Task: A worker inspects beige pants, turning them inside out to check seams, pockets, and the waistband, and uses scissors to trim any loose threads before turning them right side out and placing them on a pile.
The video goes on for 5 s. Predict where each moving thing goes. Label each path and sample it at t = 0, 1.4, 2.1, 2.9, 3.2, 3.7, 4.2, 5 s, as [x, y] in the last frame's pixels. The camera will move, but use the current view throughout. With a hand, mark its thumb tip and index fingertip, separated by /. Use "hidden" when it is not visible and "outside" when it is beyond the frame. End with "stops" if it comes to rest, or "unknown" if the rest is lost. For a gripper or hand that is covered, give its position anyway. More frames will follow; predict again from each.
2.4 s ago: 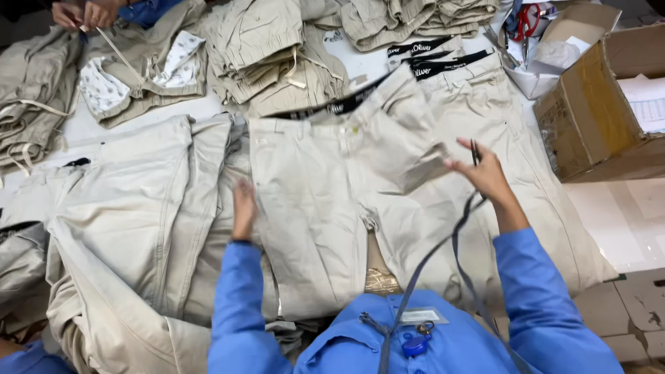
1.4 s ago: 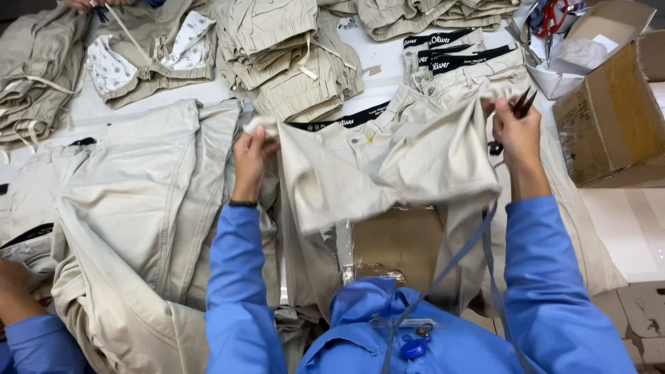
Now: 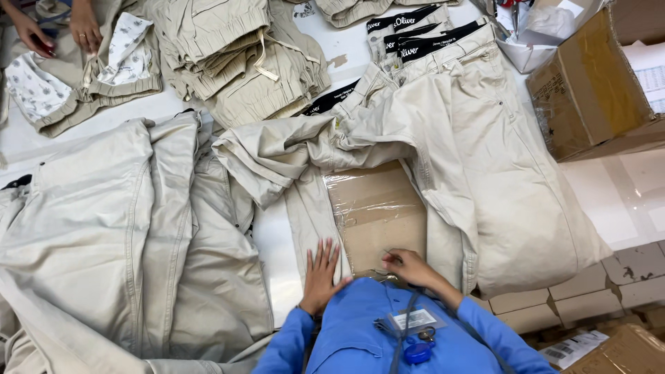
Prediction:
beige pants with black inner waistband: [353, 151] [366, 168] [354, 189] [344, 176] [343, 175] [343, 173] [345, 177] [356, 176]
black thread snips: [393, 260] [407, 283] [399, 315] [426, 251] [405, 267] [423, 227] [435, 221] [430, 243]
left hand: [355, 283]/[341, 250] [385, 295]/[368, 261] [363, 327]/[368, 325] [326, 294]/[333, 294] [277, 272]/[292, 277] [270, 263]/[303, 232] [276, 270]/[315, 287] [333, 291]/[320, 275]
right hand: [382, 271]/[381, 265] [391, 285]/[385, 282] [387, 313]/[376, 309] [406, 254]/[402, 237] [383, 286]/[390, 287] [423, 207]/[413, 204] [433, 223]/[424, 228] [403, 258]/[400, 237]

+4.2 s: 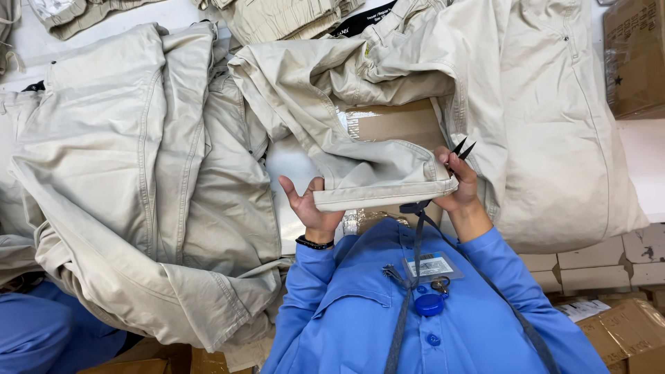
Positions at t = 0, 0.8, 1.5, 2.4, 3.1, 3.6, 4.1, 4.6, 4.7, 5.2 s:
beige pants with black inner waistband: [364, 93] [376, 95] [377, 84] [397, 98] [358, 97] [357, 81] [343, 81] [353, 103] [348, 109] [358, 119]
black thread snips: [457, 156] [447, 179] [448, 202] [485, 225] [424, 215] [453, 200] [428, 185] [451, 182] [453, 189] [493, 223]
left hand: [280, 186]/[318, 207] [336, 215]/[326, 199] [336, 268]/[315, 255] [444, 147]/[448, 128] [377, 224]/[380, 195] [394, 204]/[392, 208] [289, 157]/[293, 155] [310, 195]/[325, 192] [283, 183]/[308, 167] [294, 240]/[316, 257]
right hand: [454, 157]/[444, 163] [415, 192]/[415, 170] [426, 213]/[430, 205] [471, 228]/[475, 223] [386, 236]/[394, 181] [429, 200]/[429, 182] [397, 189]/[398, 179] [435, 181]/[434, 172] [446, 179]/[437, 172] [491, 220]/[480, 225]

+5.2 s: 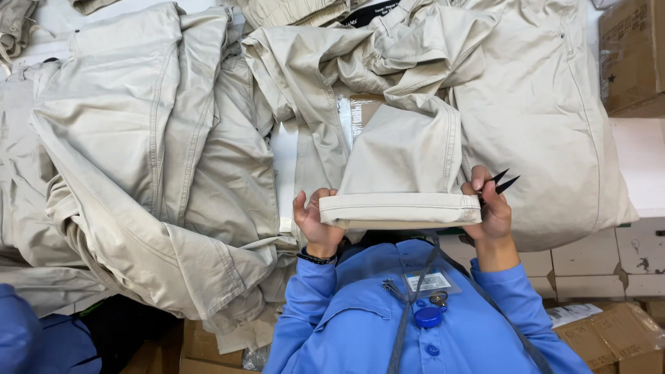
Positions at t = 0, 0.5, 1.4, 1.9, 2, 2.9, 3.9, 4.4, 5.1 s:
beige pants with black inner waistband: [369, 83] [379, 85] [401, 63] [393, 61] [395, 59] [386, 54] [394, 63] [389, 53] [379, 60]
black thread snips: [492, 188] [494, 217] [459, 214] [438, 182] [440, 178] [416, 168] [529, 169] [474, 175] [532, 209]
left hand: [300, 199]/[320, 217] [350, 202]/[344, 182] [431, 179]/[431, 187] [416, 167]/[414, 177] [414, 166]/[413, 177] [397, 153]/[395, 165] [354, 128]/[360, 145] [396, 231]/[403, 211] [348, 198]/[357, 186]
right hand: [491, 185]/[479, 191] [469, 228]/[470, 217] [438, 191]/[431, 190] [421, 179]/[423, 181] [419, 176]/[420, 186] [406, 161]/[408, 169] [502, 160]/[521, 139] [443, 180]/[450, 178] [532, 196]/[531, 195]

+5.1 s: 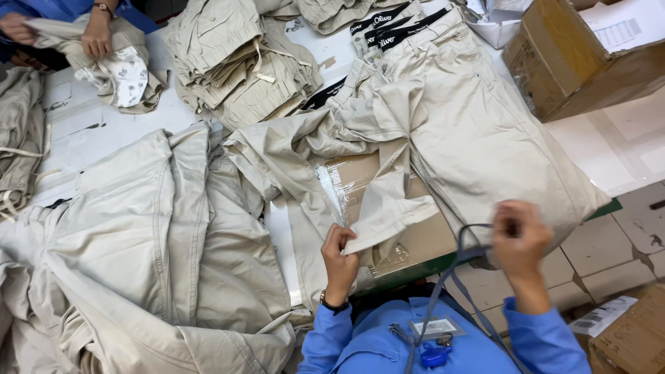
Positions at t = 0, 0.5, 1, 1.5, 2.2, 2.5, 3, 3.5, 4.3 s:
beige pants with black inner waistband: [343, 140] [363, 141] [362, 179] [334, 200] [351, 196] [356, 212] [357, 199] [354, 185] [354, 204]
black thread snips: [509, 225] [541, 272] [460, 214] [401, 171] [395, 208] [401, 214] [396, 208] [386, 195] [371, 211]
left hand: [350, 258]/[355, 246] [473, 283]/[488, 272] [317, 222]/[289, 223] outside [331, 189]/[313, 180] [342, 231]/[324, 216] [346, 162]/[332, 148] [346, 185]/[342, 185] [348, 218]/[346, 217]
right hand: [505, 214]/[503, 213] [518, 268]/[518, 262] [659, 227]/outside [393, 170]/[392, 172] [393, 213]/[394, 199] [400, 223]/[409, 221] [393, 214]/[403, 219] [379, 201]/[371, 183] [367, 210]/[363, 210]

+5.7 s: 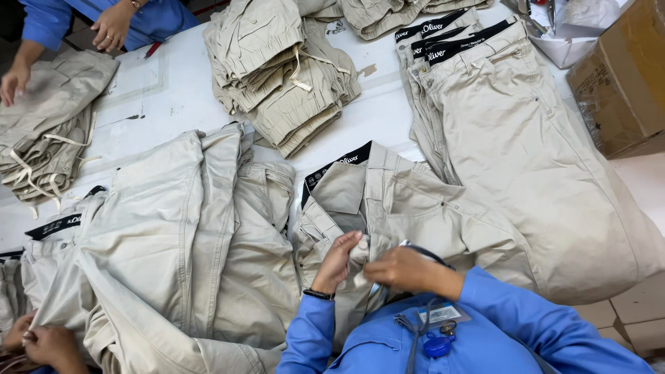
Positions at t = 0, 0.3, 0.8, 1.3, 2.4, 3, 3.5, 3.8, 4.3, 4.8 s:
beige pants with black inner waistband: [384, 239] [373, 243] [378, 249] [376, 256] [367, 251] stops
black thread snips: hidden [401, 254] [398, 270] [408, 256] [396, 255] [391, 251] [410, 238] [405, 240] [380, 254] [381, 253]
left hand: [361, 236]/[367, 238] [340, 218]/[340, 228] [386, 257]/[388, 271] [390, 266]/[385, 260] [381, 262]/[376, 257] [385, 264]/[382, 259] [364, 264]/[346, 237] [371, 252]/[372, 270] [364, 253]/[371, 258] [365, 253]/[373, 261]
right hand: [370, 283]/[373, 284] [395, 266]/[390, 253] [383, 278]/[390, 270] [393, 258]/[390, 256] [394, 264]/[390, 251] [388, 258]/[386, 252] [395, 241]/[392, 243] [387, 246]/[383, 240] [386, 257]/[385, 255] [386, 259]/[385, 254]

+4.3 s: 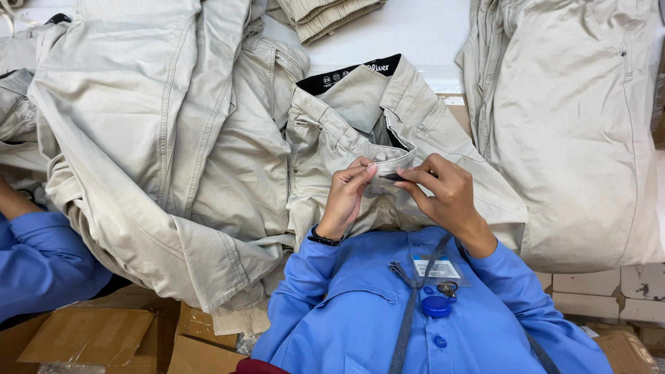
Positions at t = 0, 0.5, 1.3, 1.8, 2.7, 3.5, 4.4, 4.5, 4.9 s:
beige pants with black inner waistband: [382, 171] [383, 172] [377, 176] [373, 180] [378, 186] [377, 183] [377, 182] stops
black thread snips: [397, 178] [398, 178] [423, 190] [408, 193] [406, 203] [409, 194] [412, 180] [409, 179] [403, 179]
left hand: [376, 172]/[382, 180] [378, 173]/[383, 184] [403, 153]/[395, 144] [389, 179]/[368, 185] [385, 187]/[373, 194] [387, 179]/[383, 188] [389, 182]/[384, 188] [390, 184]/[384, 189] [395, 192]/[387, 182]
right hand: [403, 183]/[403, 180] [401, 185]/[403, 180] [417, 181]/[405, 182] [406, 185]/[393, 187] [404, 191]/[390, 195] [405, 186]/[394, 179] [401, 182]/[392, 179] [408, 182]/[395, 179] [409, 181]/[397, 179]

